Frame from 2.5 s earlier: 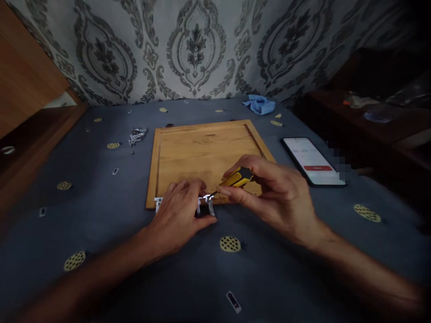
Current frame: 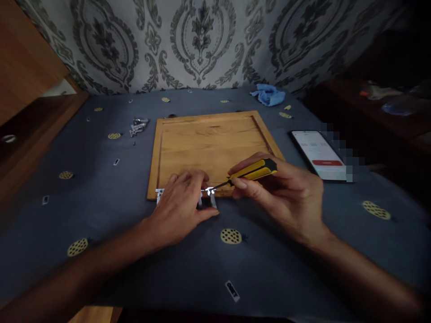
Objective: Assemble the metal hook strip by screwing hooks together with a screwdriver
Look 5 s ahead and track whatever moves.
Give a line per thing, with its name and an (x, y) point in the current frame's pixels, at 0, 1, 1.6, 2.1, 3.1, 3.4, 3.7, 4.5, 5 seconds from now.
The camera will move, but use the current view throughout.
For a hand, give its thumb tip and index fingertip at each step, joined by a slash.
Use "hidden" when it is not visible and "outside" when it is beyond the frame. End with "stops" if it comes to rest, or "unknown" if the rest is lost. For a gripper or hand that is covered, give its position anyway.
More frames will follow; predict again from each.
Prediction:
yellow and black screwdriver: (245, 175) (248, 173) (245, 174) (244, 174) (246, 174) (243, 170) (237, 172) (242, 172) (248, 163)
right hand: (228, 179)/(230, 178) (233, 177)/(235, 180) (233, 181)/(233, 184) (222, 178)/(234, 179) (232, 178)/(234, 178) (229, 180)/(232, 178) (227, 181)/(217, 177) (228, 179)/(228, 178) (234, 164)/(237, 167)

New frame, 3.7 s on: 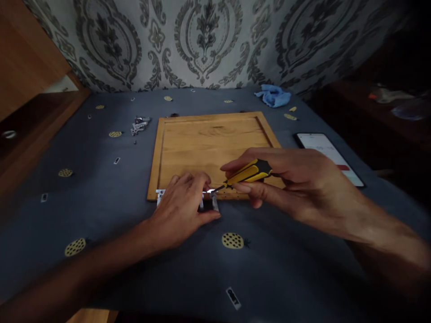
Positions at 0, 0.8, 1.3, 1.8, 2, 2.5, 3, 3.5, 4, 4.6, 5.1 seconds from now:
yellow and black screwdriver: (243, 176) (248, 176) (254, 166) (247, 176) (247, 177) (249, 178) (261, 171) (257, 173) (252, 177) (247, 177) (247, 180)
right hand: (232, 185)/(221, 180) (233, 182)/(232, 181) (240, 167)/(242, 169) (237, 180)/(234, 180) (236, 182)/(233, 179) (236, 182)/(234, 180) (248, 175)/(246, 176) (243, 173)/(242, 178) (229, 182)/(240, 182) (232, 183)/(234, 180) (234, 185)/(230, 171)

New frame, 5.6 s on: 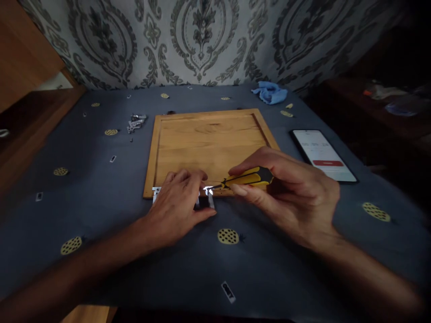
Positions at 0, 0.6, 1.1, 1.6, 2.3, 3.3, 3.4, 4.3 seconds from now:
yellow and black screwdriver: (242, 179) (242, 173) (238, 172) (248, 170) (242, 172) stops
right hand: (225, 182)/(228, 179) (233, 179)/(223, 148) (233, 177)/(221, 147) (242, 172)/(235, 149) (233, 176)/(223, 153) (223, 179)/(211, 151) (224, 180)/(212, 152) (226, 175)/(226, 172)

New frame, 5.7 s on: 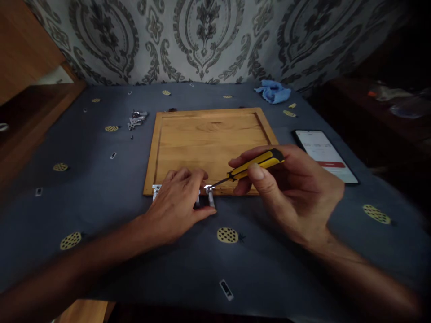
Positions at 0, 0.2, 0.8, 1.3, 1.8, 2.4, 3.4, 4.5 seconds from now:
yellow and black screwdriver: (249, 169) (244, 171) (240, 174) (242, 172) (248, 167) (241, 173) (247, 150) (224, 157)
left hand: (211, 209)/(206, 184) (212, 208)/(206, 185) (211, 207)/(208, 185) (211, 208)/(208, 186) (211, 208)/(206, 186) (211, 208)/(206, 186) (137, 140)/(132, 134) (132, 139)/(132, 141)
right hand: (243, 164)/(239, 163) (239, 172)/(234, 166) (223, 183)/(223, 160) (229, 178)/(225, 153) (239, 166)/(235, 147) (233, 175)/(223, 150) (250, 141)/(252, 134) (230, 156)/(229, 155)

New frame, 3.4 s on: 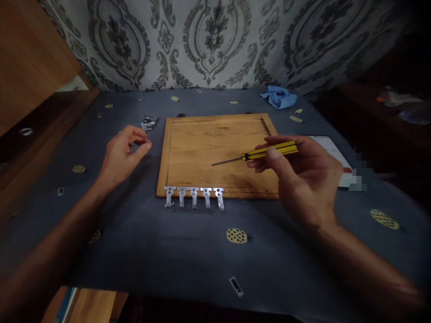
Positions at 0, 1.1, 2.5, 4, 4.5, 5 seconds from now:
yellow and black screwdriver: (256, 155) (232, 161) (236, 162) stops
left hand: (150, 144)/(146, 139) (143, 142)/(143, 144) (245, 168)/(243, 169) (217, 181)/(219, 186) (218, 186)/(220, 190) (217, 188)/(221, 191)
right hand: (259, 147)/(260, 140) (238, 160)/(237, 159) (244, 171)/(239, 177) (236, 200)/(227, 204) (234, 209)/(223, 209) (232, 211)/(223, 211)

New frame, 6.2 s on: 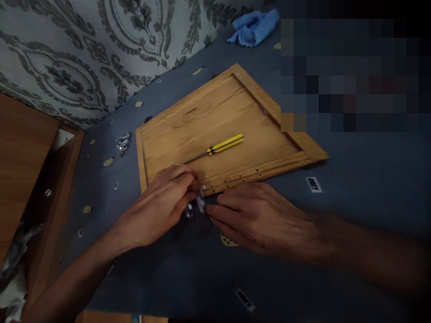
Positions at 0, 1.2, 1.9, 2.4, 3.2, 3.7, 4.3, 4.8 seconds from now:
yellow and black screwdriver: (212, 150) (212, 150) (212, 150) (212, 150) (212, 150) (219, 136) (209, 188) (206, 192)
left hand: (194, 190)/(197, 195) (197, 189)/(193, 196) (194, 198)/(190, 191) (207, 213)/(192, 179) (208, 213)/(191, 183) stops
right hand: (214, 214)/(207, 214) (213, 215)/(214, 218) (213, 214)/(209, 214) (212, 211)/(208, 215) (224, 154)/(215, 142) (231, 138)/(233, 134) (210, 166)/(211, 152) (207, 177)/(206, 169)

